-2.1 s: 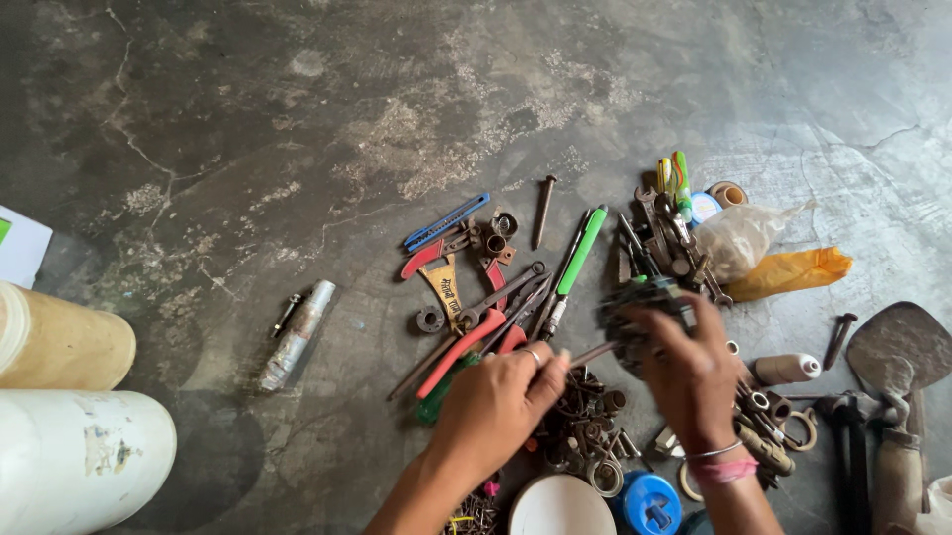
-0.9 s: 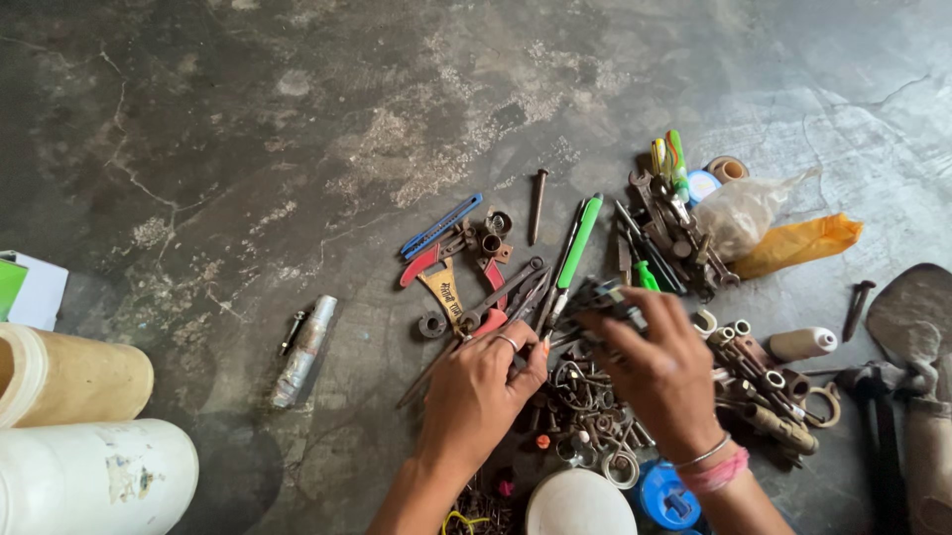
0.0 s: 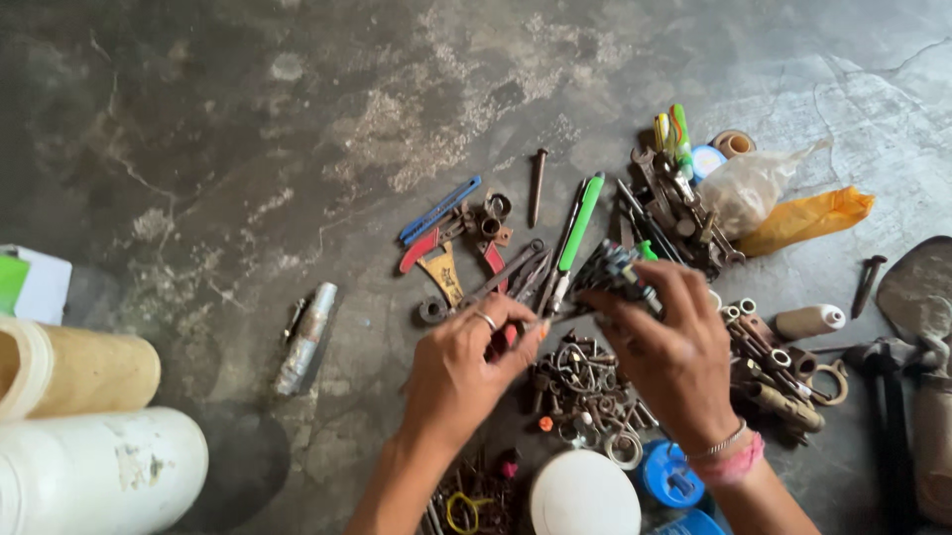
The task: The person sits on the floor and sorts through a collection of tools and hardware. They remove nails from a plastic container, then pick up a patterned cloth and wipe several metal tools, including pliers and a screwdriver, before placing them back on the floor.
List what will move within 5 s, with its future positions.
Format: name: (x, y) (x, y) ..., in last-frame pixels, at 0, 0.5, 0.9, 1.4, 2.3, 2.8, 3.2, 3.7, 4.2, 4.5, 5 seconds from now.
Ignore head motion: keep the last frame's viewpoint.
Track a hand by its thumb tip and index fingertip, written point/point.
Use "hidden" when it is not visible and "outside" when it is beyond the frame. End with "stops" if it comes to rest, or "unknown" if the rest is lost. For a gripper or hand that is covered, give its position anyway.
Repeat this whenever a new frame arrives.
dark patterned cloth: (614, 279) (648, 281) (644, 282) (590, 311) (549, 323) (567, 306) (596, 305) (595, 304) (556, 360) (610, 319) (519, 352)
long rusty nail: (562, 317) (574, 324) (554, 302) hidden hidden hidden hidden (492, 302) (557, 316) (561, 310) (472, 296)
left hand: (541, 331)/(528, 325) (527, 322)/(517, 371) (512, 312)/(514, 328) (551, 343)/(535, 355) (512, 313)/(504, 305) (495, 286)/(503, 323) (506, 310)/(498, 331) (440, 268)/(446, 328) (533, 336)/(519, 324) (533, 330)/(522, 311) (454, 277)/(468, 259)
right hand: (602, 321)/(593, 293) (636, 313)/(628, 281) (621, 318)/(628, 272) (589, 352)/(577, 316) (552, 373)/(542, 324) (576, 349)/(551, 312) (576, 350)/(587, 296) (580, 341)/(588, 290) (562, 326)/(540, 333) (627, 294)/(604, 291) (493, 381)/(520, 344)

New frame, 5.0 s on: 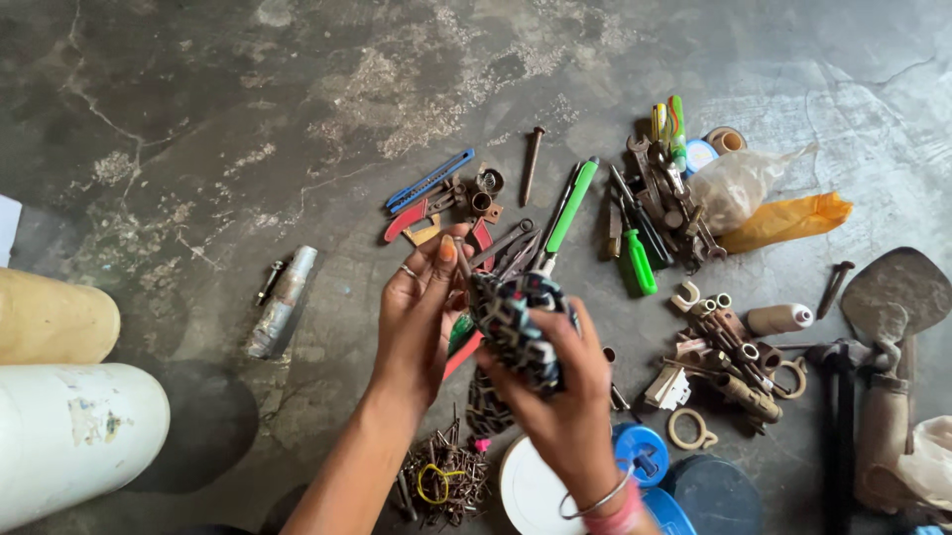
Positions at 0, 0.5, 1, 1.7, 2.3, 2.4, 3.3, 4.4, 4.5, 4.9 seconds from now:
dark patterned cloth: (513, 330) (620, 280) (573, 300) (566, 320) (591, 287) (583, 297) (606, 294) (597, 282) stops
long rusty nail: (467, 270) (572, 267) (519, 262) (512, 269) (547, 319) (542, 324) (572, 300) (545, 297) (541, 294) (531, 296)
left hand: (449, 250)/(463, 231) (578, 343)/(517, 241) (561, 358)/(498, 227) (546, 359)/(474, 203) (556, 392)/(534, 248) (552, 381)/(529, 243) (512, 335)/(539, 316) (464, 313)/(487, 278) (470, 307)/(487, 279) (510, 303)/(497, 286)
right hand: (485, 359)/(515, 321) (589, 308)/(608, 295) (551, 340)/(569, 312) (566, 371)/(551, 330) (575, 327)/(570, 281) (573, 344)/(560, 299) (604, 297)/(613, 265) (584, 290)/(602, 251) (582, 289)/(603, 250) (596, 288)/(608, 260)

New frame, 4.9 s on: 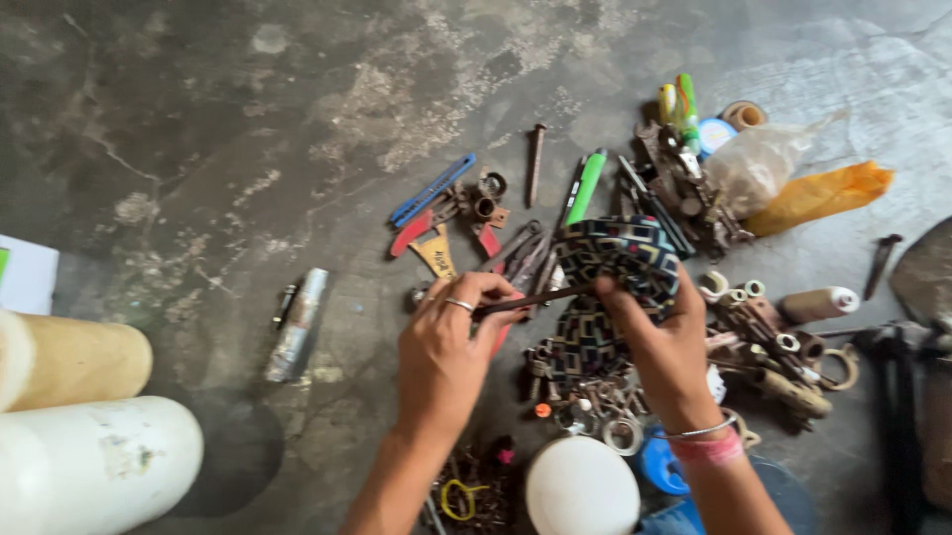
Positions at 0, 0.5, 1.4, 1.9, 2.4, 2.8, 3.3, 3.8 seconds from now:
dark patterned cloth: (613, 279) (619, 281) (620, 280) (623, 282) (571, 301) (593, 295) (571, 297) (586, 294)
long rusty nail: (538, 299) (547, 299) (555, 286) (569, 292) (607, 281) (533, 291) (547, 317) (536, 307)
left hand: (516, 308)/(501, 291) (530, 309)/(513, 282) (517, 291)/(521, 275) (532, 298)/(515, 326) (538, 324)/(543, 322) (547, 304)/(526, 277) (561, 321)/(546, 300) (535, 310)/(510, 300)
right hand: (606, 286)/(617, 257) (624, 278)/(627, 261) (621, 275)/(622, 260) (631, 276)/(633, 260) (584, 304)/(572, 287) (583, 305)/(587, 283) (559, 339)/(567, 292) (558, 323)/(579, 292)

